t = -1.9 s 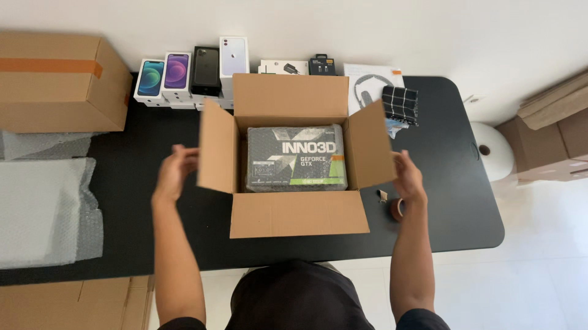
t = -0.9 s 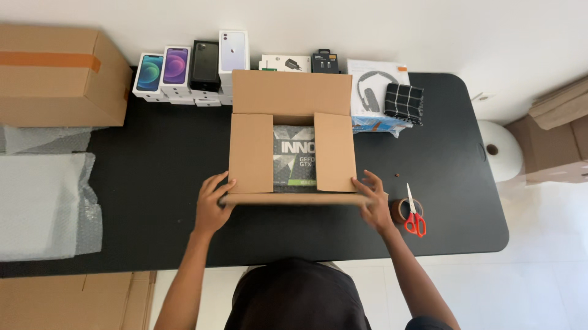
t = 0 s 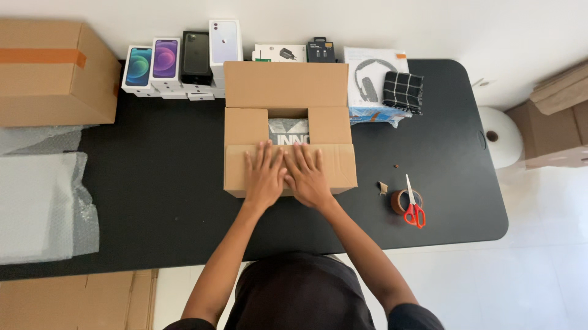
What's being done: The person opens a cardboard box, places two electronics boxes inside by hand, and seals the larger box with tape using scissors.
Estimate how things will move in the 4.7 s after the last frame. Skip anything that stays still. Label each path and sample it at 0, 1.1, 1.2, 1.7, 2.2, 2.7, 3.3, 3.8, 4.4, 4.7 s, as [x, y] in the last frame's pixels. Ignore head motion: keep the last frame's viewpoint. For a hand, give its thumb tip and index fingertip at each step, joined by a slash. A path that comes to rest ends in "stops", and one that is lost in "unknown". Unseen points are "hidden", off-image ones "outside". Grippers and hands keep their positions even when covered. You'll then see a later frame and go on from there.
cardboard shipping box: [288, 147] [290, 145] [289, 145] [289, 150] [291, 152] [290, 157] stops
orange tape roll: [406, 203] [406, 203] [406, 203] [406, 203] [406, 203] [406, 203] [406, 203] [406, 203] [408, 199] [422, 182]
red-handled scissors: [413, 206] [413, 206] [413, 206] [413, 206] [413, 206] [413, 206] [413, 206] [411, 204] [432, 216] [426, 211]
left hand: [285, 167]/[280, 150] [237, 141]/[222, 130] [250, 117]/[226, 99] [226, 117]/[233, 115] [244, 157]/[242, 136] [254, 156]/[242, 136] [270, 140]/[249, 126] [395, 219]/[404, 206] [409, 209]/[403, 206] [417, 190]/[409, 187]
right hand: [287, 174]/[287, 153] [340, 109]/[355, 99] [348, 91]/[359, 86] [364, 99]/[345, 112] [265, 165]/[262, 145] [333, 145]/[354, 129] [348, 161]/[357, 143] [402, 214]/[416, 206] [429, 223]/[433, 221] [425, 221]/[427, 218]

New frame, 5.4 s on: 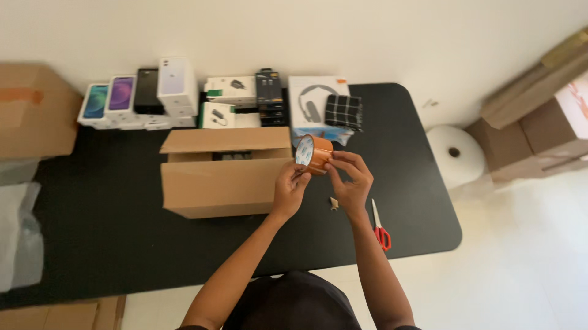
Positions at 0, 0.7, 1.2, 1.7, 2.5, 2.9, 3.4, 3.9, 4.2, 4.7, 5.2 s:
orange tape roll: [314, 154] [217, 175] [217, 167] [229, 157] [231, 162] [234, 161] [250, 166] [259, 157] stops
left hand: [309, 172]/[306, 169] [227, 177]/[223, 157] [232, 182]/[214, 149] [232, 163]/[220, 151] [222, 174]/[216, 151] [225, 171]/[221, 150] [239, 173]/[235, 159] [251, 160]/[247, 151] [252, 159]/[246, 154] [252, 165]/[249, 153] [250, 166]/[245, 160]
right hand: [324, 163]/[329, 160] [227, 155]/[229, 156] [233, 149]/[243, 147] [250, 144]/[254, 147] [249, 159]/[255, 158] [256, 157]/[259, 155] [294, 157]/[295, 158] [303, 154]/[302, 159] [303, 157]/[302, 162] stops

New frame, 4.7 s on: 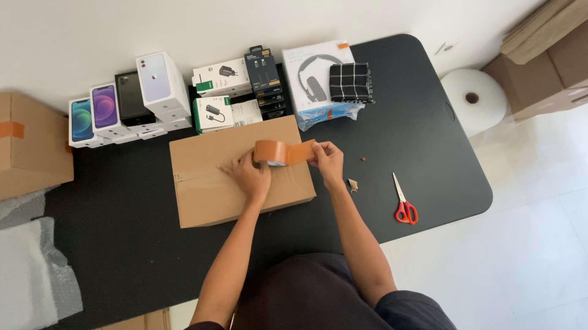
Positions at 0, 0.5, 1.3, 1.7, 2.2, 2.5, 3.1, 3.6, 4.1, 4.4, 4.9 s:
cardboard shipping box: [242, 171] [242, 171] [242, 170] [240, 170] [233, 176] [233, 173] [229, 176] [230, 176] [231, 175] [230, 177] [225, 179]
orange tape roll: [270, 153] [266, 152] [267, 152] [266, 154] [221, 171] [222, 169] [208, 172] [195, 175] [185, 179] [179, 184] [178, 182]
left hand: [261, 162]/[256, 149] [259, 163]/[253, 158] [259, 164]/[254, 161] [258, 164]/[252, 160] [214, 181]/[202, 165] [215, 178]/[207, 170] [200, 182]/[193, 177] [190, 183]/[182, 184] [184, 188]/[167, 184] [177, 193]/[167, 184] [178, 192]/[171, 190]
right hand: [314, 143]/[313, 147] [318, 143]/[315, 147] [318, 151]/[318, 151] [290, 171]/[304, 142] [287, 170]/[290, 144] [257, 185]/[267, 153] [239, 192]/[250, 159] [212, 204]/[225, 167] [214, 205]/[225, 165] [206, 212]/[210, 172] [199, 213]/[200, 171]

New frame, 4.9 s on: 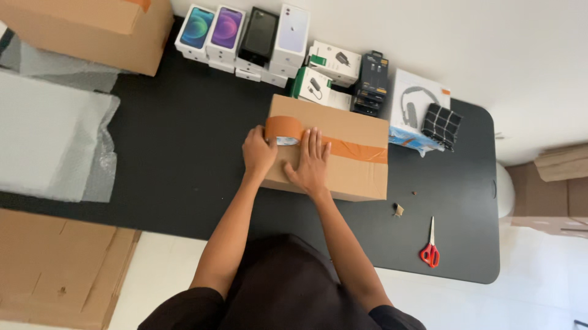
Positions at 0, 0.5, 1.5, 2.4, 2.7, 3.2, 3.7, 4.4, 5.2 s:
orange tape roll: [284, 130] [277, 129] [250, 128] [247, 138] [247, 135] [251, 131] stops
red-handled scissors: [431, 246] [431, 246] [431, 246] [431, 246] [431, 246] [431, 246] [431, 246] [425, 237] [390, 174]
left hand: [272, 139]/[265, 134] [264, 139]/[259, 113] [243, 131]/[245, 130] [249, 139]/[240, 141] [252, 139]/[237, 138] [304, 153]/[297, 131] [332, 156]/[316, 133] [436, 250]/[431, 257] [374, 159]/[376, 166]
right hand: [286, 167]/[306, 131] [284, 163]/[305, 132] [270, 156]/[297, 128] [257, 157]/[259, 121] [257, 158]/[261, 128] [300, 152]/[312, 128] [371, 161]/[395, 151] [427, 244]/[431, 245] [389, 177]/[386, 172]

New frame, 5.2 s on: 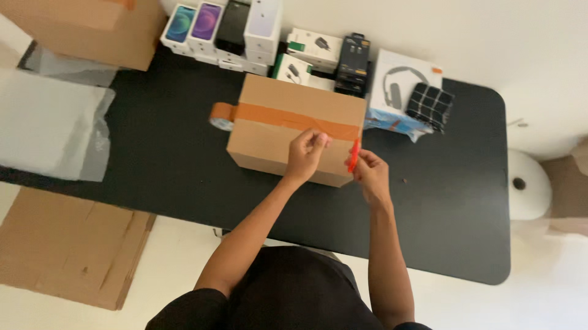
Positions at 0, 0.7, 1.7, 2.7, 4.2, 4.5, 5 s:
orange tape roll: [222, 116] [230, 120] [226, 117] [215, 116] [374, 179] [390, 201] [390, 220]
red-handled scissors: [355, 154] [223, 154] [215, 139] [215, 138] [402, 182] [415, 206] [383, 209]
left hand: [325, 134]/[329, 142] [232, 115]/[218, 116] [225, 110]/[219, 113] [209, 105]/[208, 112] [382, 168]/[381, 165] [404, 184]/[397, 186] [371, 207]/[366, 207]
right hand: [352, 156]/[350, 152] [220, 166]/[228, 171] [215, 142]/[217, 157] [218, 146]/[220, 152] [392, 194]/[406, 187] [405, 221]/[412, 207] [380, 221]/[388, 216]

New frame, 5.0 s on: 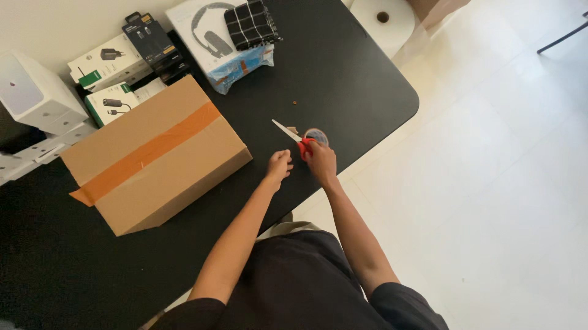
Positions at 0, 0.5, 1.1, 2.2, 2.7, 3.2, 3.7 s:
cardboard shipping box: [154, 156] [154, 156] [161, 153] [174, 148] [166, 156] [160, 161] [161, 152]
red-handled scissors: [300, 142] [317, 143] stops
left hand: [290, 149]/[289, 152] [304, 160]/[300, 157] [112, 173]/[107, 164] [127, 180]/[84, 181] [61, 214]/[79, 195] [76, 220]/[79, 204] [56, 224]/[80, 207]
right hand: [306, 153]/[308, 143] [318, 157]/[325, 155] [149, 169]/[143, 162] [211, 112]/[214, 106] [231, 124]/[223, 119] [215, 132]/[217, 124] [240, 127]/[235, 127]

